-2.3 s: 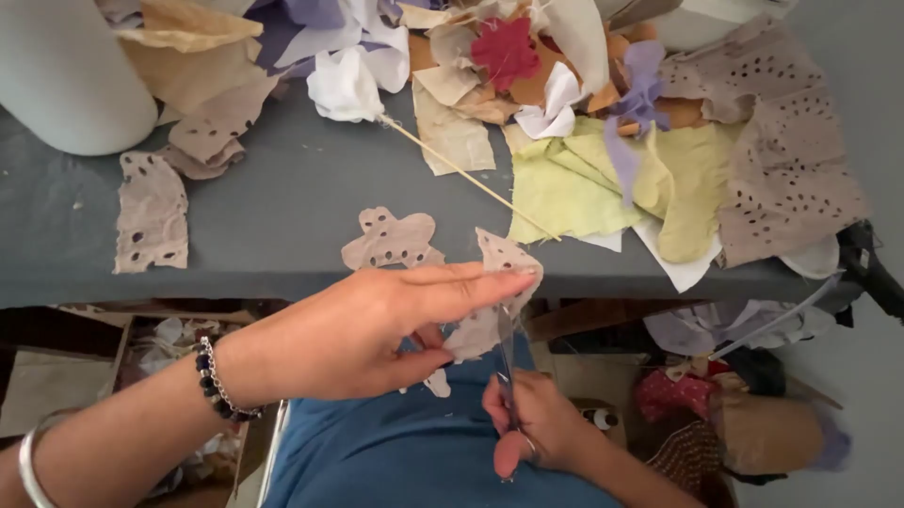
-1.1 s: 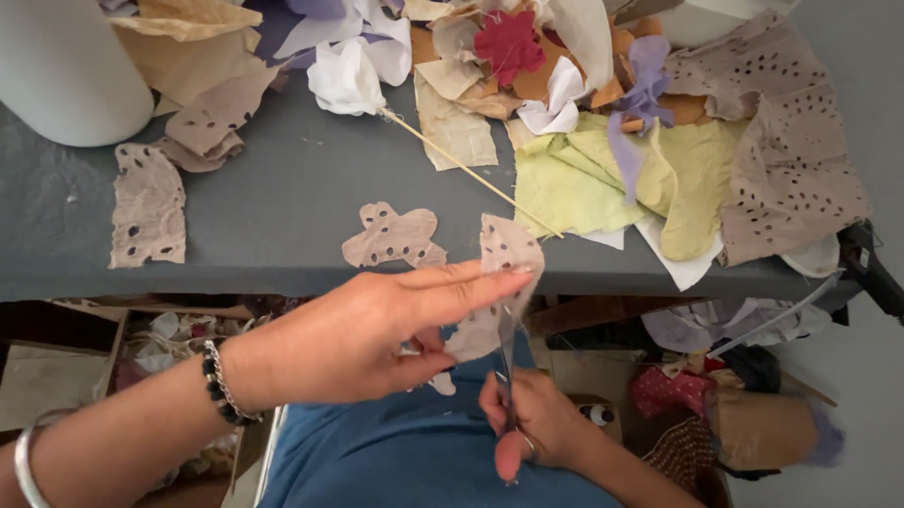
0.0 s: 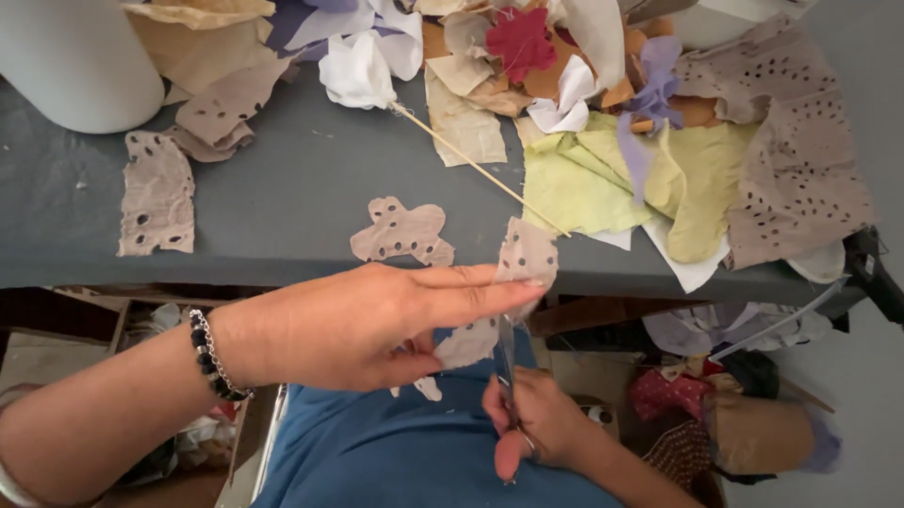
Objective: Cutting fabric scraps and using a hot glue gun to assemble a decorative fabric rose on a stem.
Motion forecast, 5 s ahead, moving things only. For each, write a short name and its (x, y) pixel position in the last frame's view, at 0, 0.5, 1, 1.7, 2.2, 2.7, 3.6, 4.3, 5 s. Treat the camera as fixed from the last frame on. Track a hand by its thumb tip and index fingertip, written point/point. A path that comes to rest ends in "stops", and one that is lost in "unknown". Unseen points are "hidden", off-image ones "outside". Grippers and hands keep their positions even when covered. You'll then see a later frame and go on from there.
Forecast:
small metal scissors: (508, 370) (505, 377) (502, 379) (505, 374) (518, 360) (528, 357) (533, 345) (523, 353) (524, 351)
scalloped beige eyelet fabric strip: (506, 299) (486, 333) (483, 341) (497, 315) (513, 294) (527, 278) (532, 278) (521, 277) (515, 273)
left hand: (421, 364)/(543, 288) (428, 392)/(540, 313) (424, 398)/(541, 316) (458, 386)/(537, 271) (491, 343)/(494, 278) (515, 323)/(527, 310) (532, 317)/(548, 305) (523, 318)/(521, 299) (519, 325)/(516, 297)
right hand: (513, 462)/(506, 421) (509, 469)/(502, 419) (507, 470)/(503, 423) (518, 464)/(495, 420) (542, 448)/(499, 406) (550, 449)/(514, 405) (540, 432)/(514, 385) (537, 444)/(503, 396) (532, 436)/(508, 400)

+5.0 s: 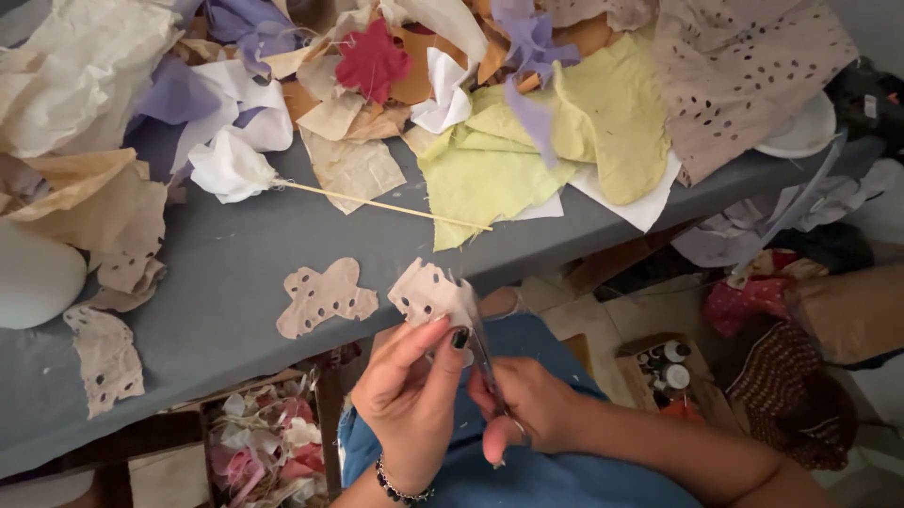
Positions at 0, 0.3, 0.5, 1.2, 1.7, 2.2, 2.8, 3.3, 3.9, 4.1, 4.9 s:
small metal scissors: (484, 360) (488, 355) (486, 350) (482, 362) (479, 367) (477, 362) (470, 366) (468, 366) (464, 370) (463, 366) (458, 378)
scalloped beige eyelet fabric strip: (432, 296) (436, 300) (433, 299) (435, 305) (432, 313) (423, 314) (425, 334) (410, 348) (405, 360) (398, 368) (402, 377)
left hand: (456, 343)/(438, 321) (461, 343)/(446, 325) (458, 343)/(442, 323) (438, 346)/(427, 324) (435, 354)/(428, 332) (424, 359)/(411, 329) (411, 370)/(418, 350) (400, 376)/(401, 355) (399, 379)/(402, 372) (398, 381)/(400, 372) (396, 362)/(403, 364)
right hand: (500, 449)/(492, 408) (507, 448)/(490, 402) (504, 444)/(498, 404) (502, 463)/(491, 411) (498, 459)/(491, 411) (491, 456)/(499, 413) (487, 465)/(489, 414) (484, 463)/(492, 417) (481, 468)/(489, 417) (480, 465)/(491, 416) (483, 481)/(476, 421)

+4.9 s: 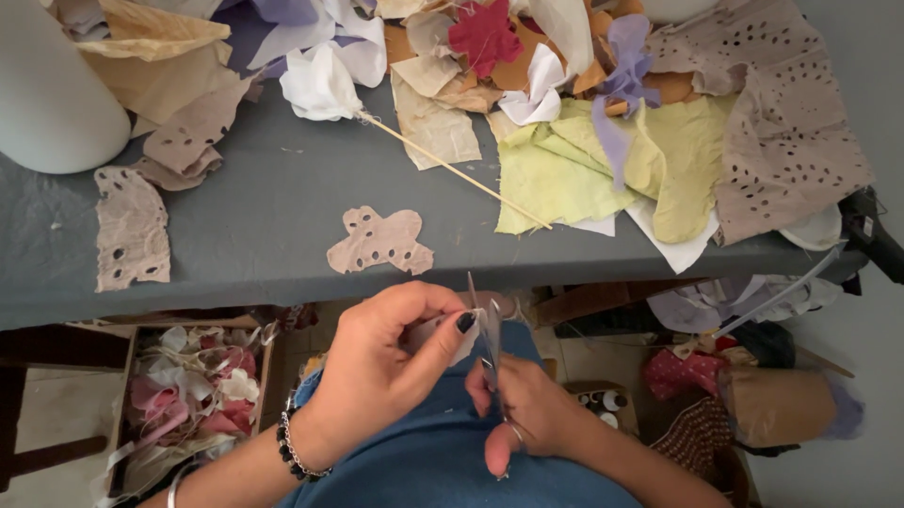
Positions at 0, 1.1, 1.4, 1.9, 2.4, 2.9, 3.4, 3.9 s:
small metal scissors: (492, 356) (510, 343) (491, 348) (474, 359) (494, 351) stops
scalloped beige eyelet fabric strip: (460, 336) (442, 402) (385, 355) (402, 259) (470, 270) (223, 196) (296, 98) (292, 195)
flower-shaped eyelet fabric cutout: (379, 241) (379, 241) (379, 241) (377, 254) (376, 267) (375, 279) (534, 97) (534, 97)
left hand: (459, 321)/(462, 324) (445, 376)/(455, 371) (406, 325)/(410, 314) (352, 274)/(340, 238) (282, 287)/(261, 242) (199, 133)/(160, 70) outside outside
right hand: (505, 457)/(485, 404) (508, 422)/(531, 388) (519, 382)/(512, 335) (532, 375)/(500, 359) (410, 445)/(426, 358) (425, 267)/(408, 280) (503, 331)/(390, 196) (507, 270)/(492, 263)

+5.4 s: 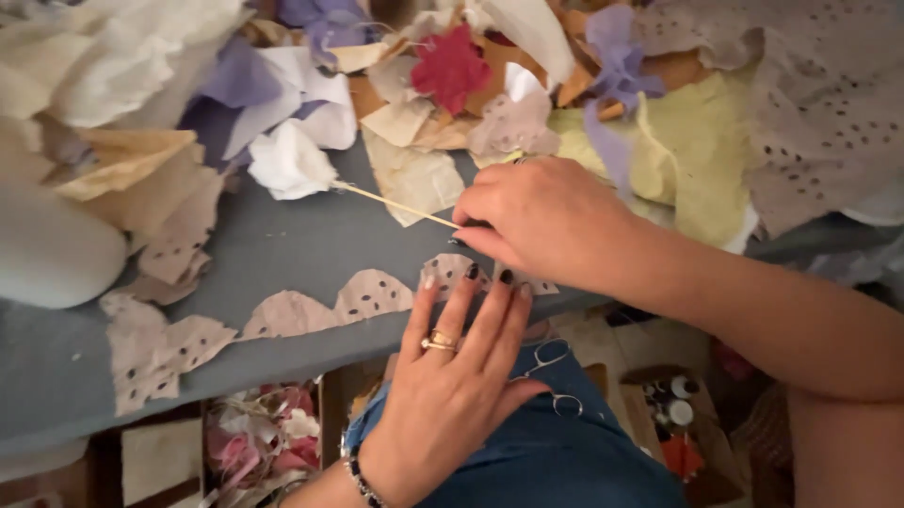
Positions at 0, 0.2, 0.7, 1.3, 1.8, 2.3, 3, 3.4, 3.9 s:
left hand: (548, 386)/(525, 296) (560, 384)/(529, 289) (519, 341)/(498, 316) (542, 345)/(531, 304) (592, 393)/(596, 365) (566, 389)/(569, 385) (555, 393)/(554, 406) (561, 394)/(563, 402) (560, 392)/(576, 414)
right hand: (466, 230)/(469, 226) (453, 192)/(465, 199) (550, 179)/(540, 169) (875, 172)/(873, 167) (588, 367)/(597, 368) (566, 387)/(580, 384) (572, 397)/(561, 382) (581, 395)/(572, 383) (610, 353)/(602, 331)

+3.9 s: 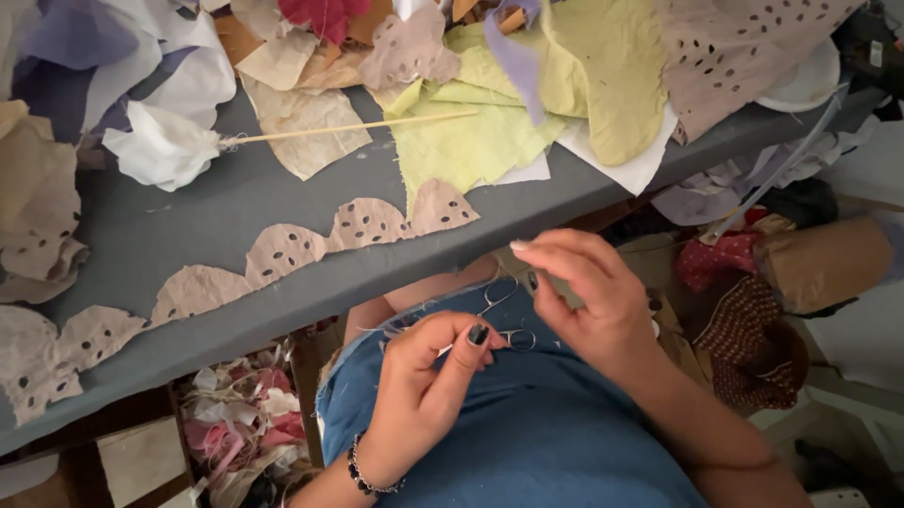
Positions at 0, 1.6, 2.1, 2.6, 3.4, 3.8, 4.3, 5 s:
scalloped beige eyelet fabric strip: (282, 254) (282, 254) (282, 254) (282, 254) (441, 227) (464, 233) (694, 169) (816, 228)
black hot glue gun: hidden hidden hidden outside (826, 242) (830, 278) outside outside

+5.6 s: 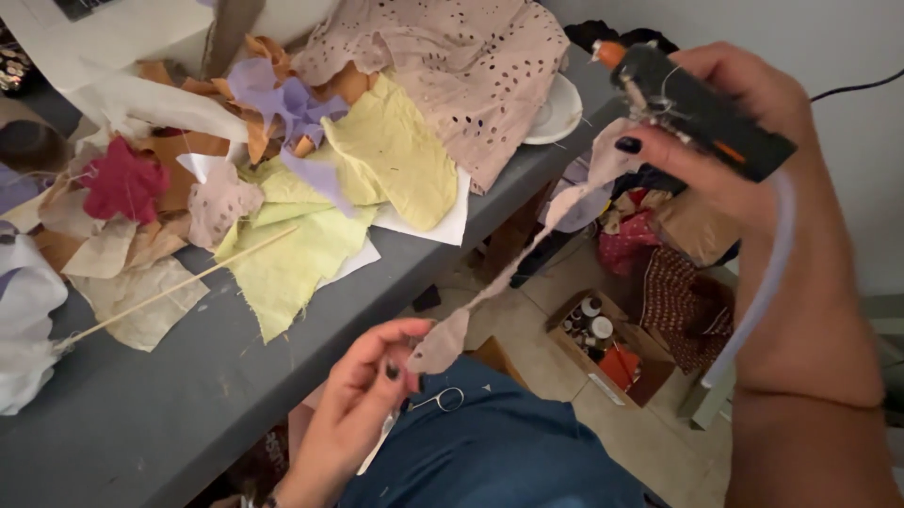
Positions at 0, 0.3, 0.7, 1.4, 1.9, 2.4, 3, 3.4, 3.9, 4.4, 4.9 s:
scalloped beige eyelet fabric strip: (528, 251) (497, 158) (514, 177) (541, 163) (539, 175) (558, 163) (543, 164) (535, 168) (531, 171) stops
black hot glue gun: (695, 110) (671, 30) (600, 45) (722, 129) (659, 247) (633, 255) (627, 252) (595, 260) (617, 222) (617, 251) (612, 256)
left hand: (401, 365)/(423, 324) (358, 272)/(366, 249) (405, 295)/(409, 249) (510, 287)/(492, 277) (523, 283)/(527, 274) (551, 286)/(551, 251) (553, 268)/(541, 245) (543, 273)/(534, 249) (522, 277)/(515, 260) (541, 295)/(554, 281) (528, 294)/(509, 261)
right hand: (629, 138)/(659, 88) (612, 64)/outside (576, 53)/(590, 24) (673, 126)/(701, 91) (630, 213)/(635, 202) (613, 244)/(602, 227) (598, 245)/(593, 223) (577, 254)/(546, 214) (590, 218)/(572, 177) (592, 233)/(578, 214) (587, 241)/(579, 220)

